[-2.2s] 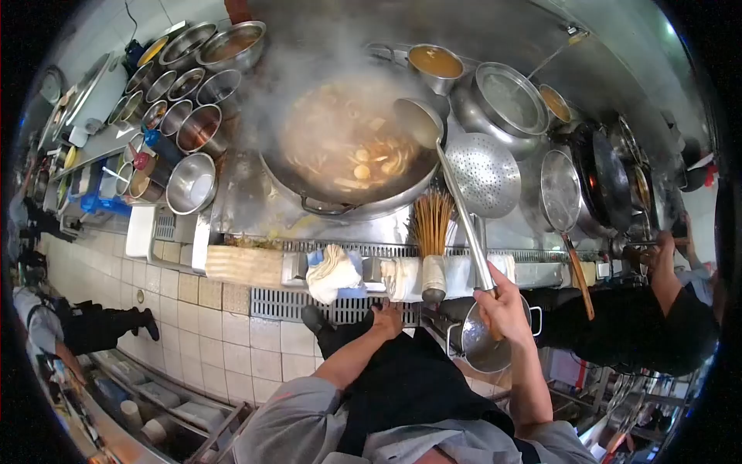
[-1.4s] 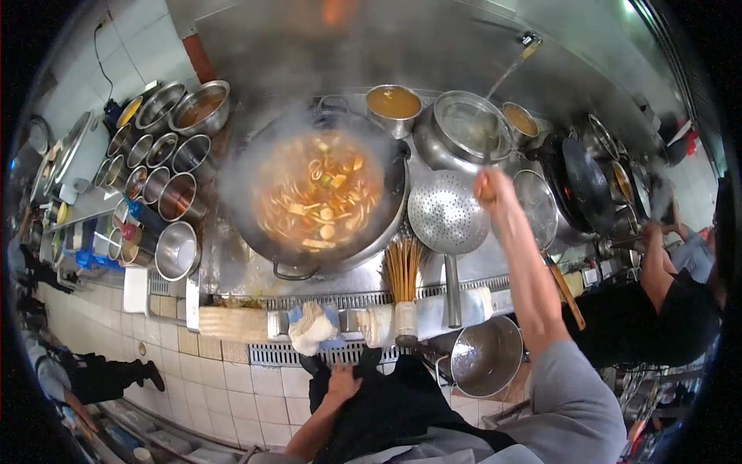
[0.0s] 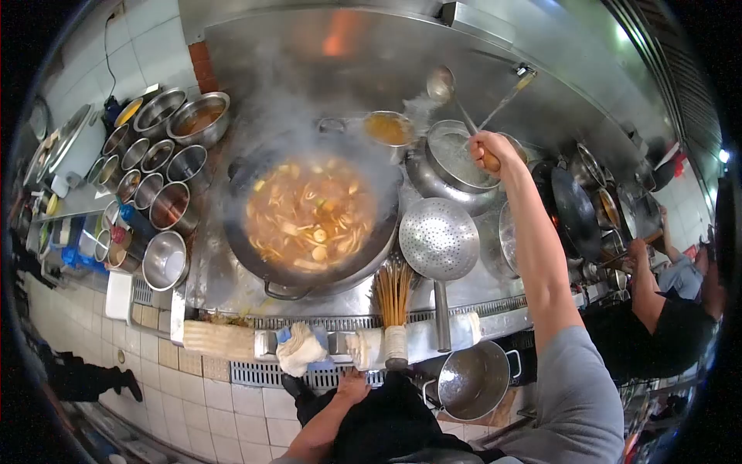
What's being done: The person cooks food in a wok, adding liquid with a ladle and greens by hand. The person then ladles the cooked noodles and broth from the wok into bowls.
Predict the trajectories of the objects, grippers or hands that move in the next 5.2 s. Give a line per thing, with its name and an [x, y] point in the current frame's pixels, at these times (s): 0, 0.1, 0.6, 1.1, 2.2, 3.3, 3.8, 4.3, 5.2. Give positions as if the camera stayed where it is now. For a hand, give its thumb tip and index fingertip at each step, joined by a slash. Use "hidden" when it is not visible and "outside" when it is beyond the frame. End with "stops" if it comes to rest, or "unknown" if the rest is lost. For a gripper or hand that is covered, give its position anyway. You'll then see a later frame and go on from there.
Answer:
long-handled metal ladle: [464, 114] [466, 104] [482, 241] [431, 325] [77, 142] [89, 127] [90, 127] [91, 116] [153, 312]
left hand: [369, 387]/[362, 371] [369, 386]/[362, 369] [365, 378]/[367, 369] [297, 417]/[295, 406] [167, 425]/[165, 425] [134, 376]/[137, 380] [133, 377]/[136, 380] [152, 414]/[152, 412] [175, 416]/[176, 412]
right hand: [473, 141]/[475, 142] [477, 147]/[473, 139] [487, 321]/[490, 295] [419, 389]/[422, 377] [82, 151]/[83, 154] [93, 122]/[95, 123] [94, 123]/[96, 124] [97, 116]/[97, 117] [177, 369]/[163, 354]

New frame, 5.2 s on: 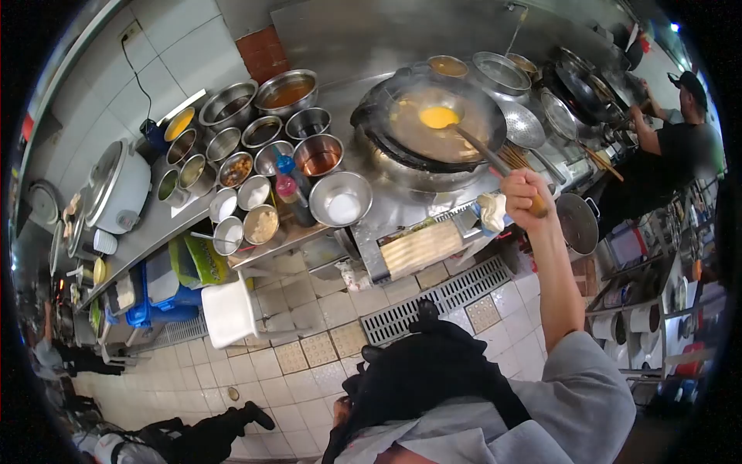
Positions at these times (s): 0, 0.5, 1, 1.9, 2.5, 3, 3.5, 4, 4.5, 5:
long-handled metal ladle: [478, 146] [475, 115] [488, 84] [535, 133] [520, 118] [516, 87] [507, 93] [514, 103] [534, 131] [528, 136]
left hand: [352, 399]/[350, 394] [370, 385]/[364, 384] [376, 396]/[371, 394] [361, 387]/[357, 385] [368, 391]/[364, 388] [379, 387]/[374, 385] [377, 386]/[373, 384] [365, 386]/[361, 384] stops
right hand: [516, 171]/[503, 167] [505, 139]/[513, 145] [503, 97]/[512, 103] [573, 166]/[563, 161] [548, 145]/[557, 152] [532, 107]/[541, 113] [528, 113]/[539, 121] [530, 124]/[538, 131] [552, 159]/[560, 167] [552, 166]/[559, 172]

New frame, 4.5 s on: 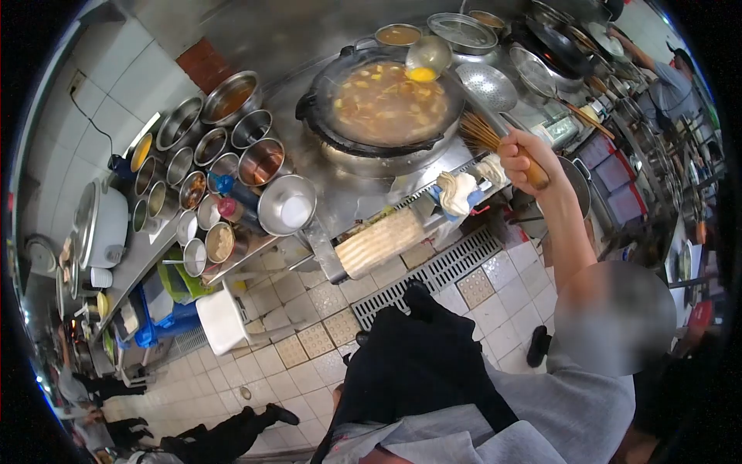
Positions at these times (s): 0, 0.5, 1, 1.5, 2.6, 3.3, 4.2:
long-handled metal ladle: [475, 102] [467, 110] [465, 76] [466, 76] [249, 101] [291, 92] [461, 100]
left hand: [351, 381]/[348, 378] [350, 379]/[348, 375] [357, 378]/[355, 374] [359, 368]/[357, 364] [341, 359]/[340, 356] [330, 354]/[331, 350] [348, 360]/[351, 357]
right hand: [505, 135]/[515, 145] [505, 144]/[514, 151] [487, 115]/[479, 104] [502, 135]/[495, 108] [258, 118]/[254, 114] [315, 114]/[306, 109] [480, 147]/[476, 129]

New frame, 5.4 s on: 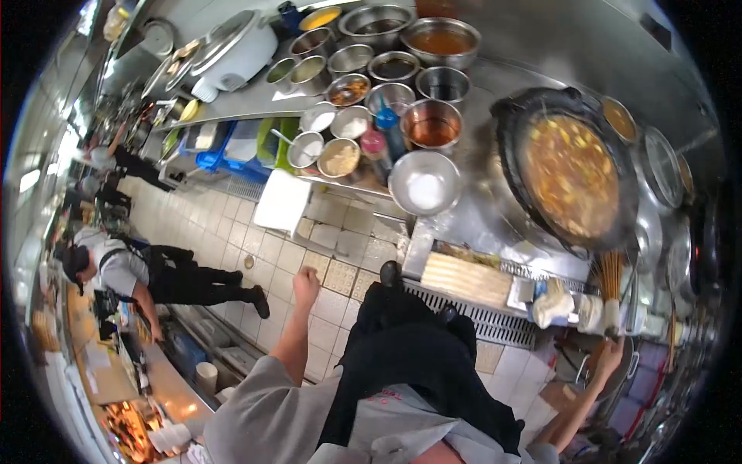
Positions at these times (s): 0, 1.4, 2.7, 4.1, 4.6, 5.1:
bunch of cut greens: [279, 71] [288, 71] [275, 20] [594, 131] [622, 119] [605, 115]
left hand: [313, 270]/[315, 274] [284, 73]/[282, 71] [274, 20]/[276, 18] [605, 135]/[593, 129] [626, 125]/[631, 121] [605, 118]/[601, 92]
right hand: [611, 341]/[624, 331] [413, 358]/[433, 366] [394, 402]/[404, 408] [449, 432]/[451, 437] [451, 434]/[451, 437] [457, 440]/[457, 442]

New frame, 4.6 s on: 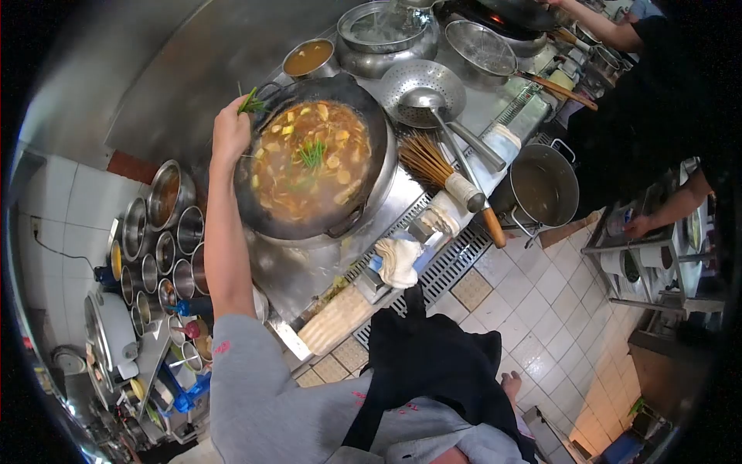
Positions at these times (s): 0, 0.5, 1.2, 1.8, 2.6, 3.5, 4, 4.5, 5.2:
left hand: [242, 111]/[249, 95] [239, 126]/[220, 115] [340, 190]/[318, 159] [544, 304]/[564, 285] outside outside outside outside outside
right hand: [503, 376]/[510, 373] [514, 372]/[520, 369] [497, 403]/[500, 401] [422, 450]/[419, 448] outside outside outside outside outside

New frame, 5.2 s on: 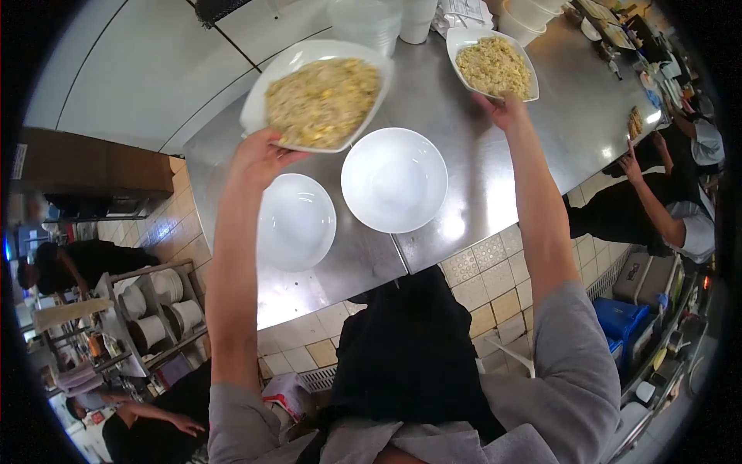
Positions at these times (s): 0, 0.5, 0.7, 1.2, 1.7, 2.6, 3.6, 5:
white dish of fried rice: [493, 66] [526, 90] [529, 93] [525, 94] [525, 94] [525, 94] hidden hidden
white dish of fried rice: [320, 99] [433, 85] [436, 82] [434, 78] [434, 78] [434, 78] hidden hidden
round white bowl: [394, 180] [394, 180] [394, 180] [382, 178] [361, 195] [327, 300] hidden hidden
round white bowl: [293, 222] [293, 222] [293, 222] [293, 222] [260, 200] [223, 280] hidden hidden
left hand: [281, 134]/[289, 125] [403, 94]/[405, 90] [411, 92]/[412, 85] [325, 175]/[305, 149] [294, 232]/[285, 226] [327, 430]/[309, 434] outside outside
right hand: [501, 86]/[497, 82] [530, 118]/[527, 113] [529, 124]/[519, 127] [423, 184]/[424, 174] [407, 214]/[405, 201] [318, 336]/[320, 329] [295, 400]/[297, 393] outside

